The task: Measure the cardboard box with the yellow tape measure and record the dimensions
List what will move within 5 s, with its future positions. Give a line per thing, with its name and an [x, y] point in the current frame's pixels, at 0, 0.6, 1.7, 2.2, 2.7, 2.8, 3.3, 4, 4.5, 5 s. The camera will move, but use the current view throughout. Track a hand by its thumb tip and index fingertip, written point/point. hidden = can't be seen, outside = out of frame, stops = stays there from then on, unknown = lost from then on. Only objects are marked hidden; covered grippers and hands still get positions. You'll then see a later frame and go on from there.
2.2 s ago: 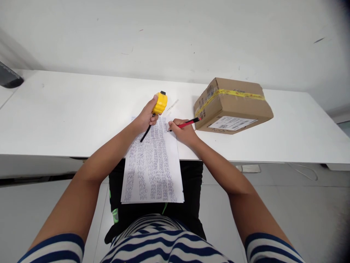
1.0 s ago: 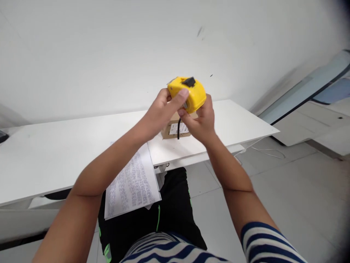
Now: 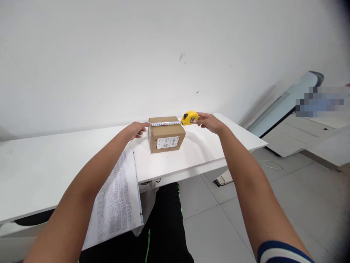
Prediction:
yellow tape measure: [190, 118] [193, 117] [173, 140] [204, 162] [184, 137] [179, 132] [176, 123] [173, 123] [139, 127] [96, 144]
cardboard box: [166, 134] [166, 134] [166, 134] [164, 133] [150, 139] [148, 141] stops
left hand: [151, 125]/[145, 127] [150, 113]/[146, 119] [173, 110]/[168, 110] [164, 142]/[162, 123] [149, 157]/[135, 138] [143, 147]/[129, 133] [139, 119]/[128, 127] [141, 128]/[133, 136] [123, 118]/[125, 129] [89, 133]/[104, 135]
right hand: [194, 121]/[191, 114] [193, 126]/[198, 118] [168, 147]/[179, 143] [192, 163]/[205, 164] [200, 136]/[188, 135] [191, 128]/[183, 129] [179, 116]/[184, 115] [171, 115]/[175, 120] [131, 131]/[144, 125] [96, 154]/[95, 142]

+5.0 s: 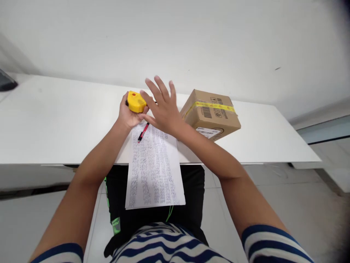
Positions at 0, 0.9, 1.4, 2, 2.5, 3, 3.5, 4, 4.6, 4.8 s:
yellow tape measure: [136, 102] [143, 102] [162, 109] [167, 112] stops
red and black pen: [143, 132] [183, 132] [189, 130] [184, 131] [185, 131] stops
left hand: [132, 84]/[146, 92] [134, 84]/[147, 95] [163, 95]/[164, 103] [173, 104]/[171, 108] [175, 105]/[172, 108] stops
right hand: [140, 115]/[138, 99] [170, 136]/[173, 133] [176, 126]/[169, 132] [170, 129]/[177, 138] stops

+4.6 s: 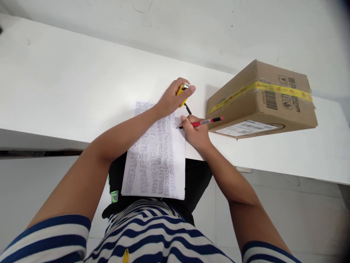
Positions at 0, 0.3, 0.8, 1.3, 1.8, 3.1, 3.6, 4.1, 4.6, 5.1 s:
yellow tape measure: [182, 94] [183, 93] [199, 107] [232, 137] [324, 168] outside outside outside [257, 168] [270, 172]
cardboard box: [261, 100] [261, 100] [261, 100] [261, 100] [252, 98] [240, 132] stops
red and black pen: [202, 123] [203, 122] [168, 118] [162, 127] stops
right hand: [181, 115]/[191, 130] [182, 115]/[189, 129] [178, 114]/[171, 100] [185, 129]/[214, 147] [334, 169]/outside outside outside [345, 201]/outside [291, 192]/outside [295, 182]/outside

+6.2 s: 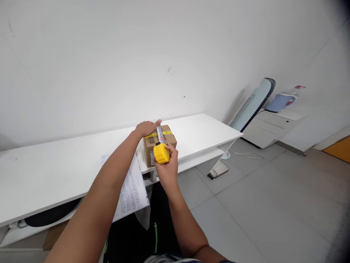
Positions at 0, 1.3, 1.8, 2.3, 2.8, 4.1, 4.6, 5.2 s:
yellow tape measure: [161, 153] [178, 146] [184, 163] [195, 157] [199, 151] [207, 148] [187, 147] [187, 146]
cardboard box: [160, 144] [160, 144] [160, 144] [160, 144] [160, 144] [148, 145] [152, 150] [152, 150]
left hand: [162, 119]/[155, 132] [163, 126]/[155, 133] [162, 127]/[154, 132] [159, 125]/[153, 131] [160, 125]/[153, 132] [138, 125]/[137, 138] [129, 126]/[134, 133] [143, 133]/[146, 137]
right hand: [155, 156]/[165, 145] [171, 156]/[168, 145] [178, 161]/[177, 157] [188, 154]/[187, 150] [191, 149]/[189, 147] [201, 145]/[199, 142] [184, 148]/[179, 148] [186, 146]/[180, 145]

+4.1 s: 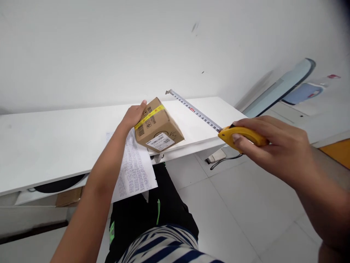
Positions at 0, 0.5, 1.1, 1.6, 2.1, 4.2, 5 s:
yellow tape measure: [242, 138] [208, 134] [204, 132] [190, 122] [191, 124] [186, 136] [148, 120]
cardboard box: [158, 126] [160, 131] [160, 131] [160, 131] [160, 131] [180, 120] [179, 109]
red and black pen: [120, 135] [120, 135] [120, 135] [120, 135] [120, 135] [120, 135] [132, 116]
left hand: [148, 100]/[145, 117] [136, 101]/[140, 110] [154, 111]/[155, 117] [153, 111]/[153, 118] [152, 112]/[153, 119] [160, 107]/[159, 105] [133, 122]/[131, 129]
right hand: [234, 134]/[230, 129] [205, 134]/[198, 133] [204, 131]/[196, 129] [188, 125]/[182, 116] [190, 127]/[185, 117] [183, 135]/[195, 121] [145, 118]/[147, 110]

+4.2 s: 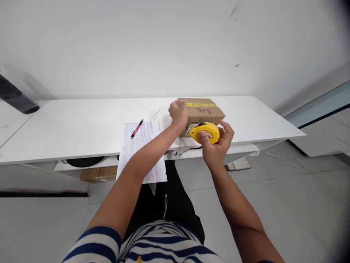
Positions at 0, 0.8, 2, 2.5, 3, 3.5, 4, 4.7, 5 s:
yellow tape measure: [205, 133] [165, 113] stops
cardboard box: [200, 115] [200, 104] stops
red and black pen: [137, 129] [150, 108] [162, 117] [162, 118] [162, 117] [161, 116] [161, 116] [146, 122] [146, 122]
left hand: [180, 100]/[179, 98] [151, 113]/[148, 120] [152, 123]/[149, 116] unknown
right hand: [202, 131]/[218, 118] [163, 111]/[166, 103] [151, 121]/[157, 126] [152, 120]/[158, 126] [153, 121]/[158, 126] [153, 120]/[159, 125] [152, 119]/[159, 126] [161, 114]/[157, 107] [163, 115]/[172, 109]

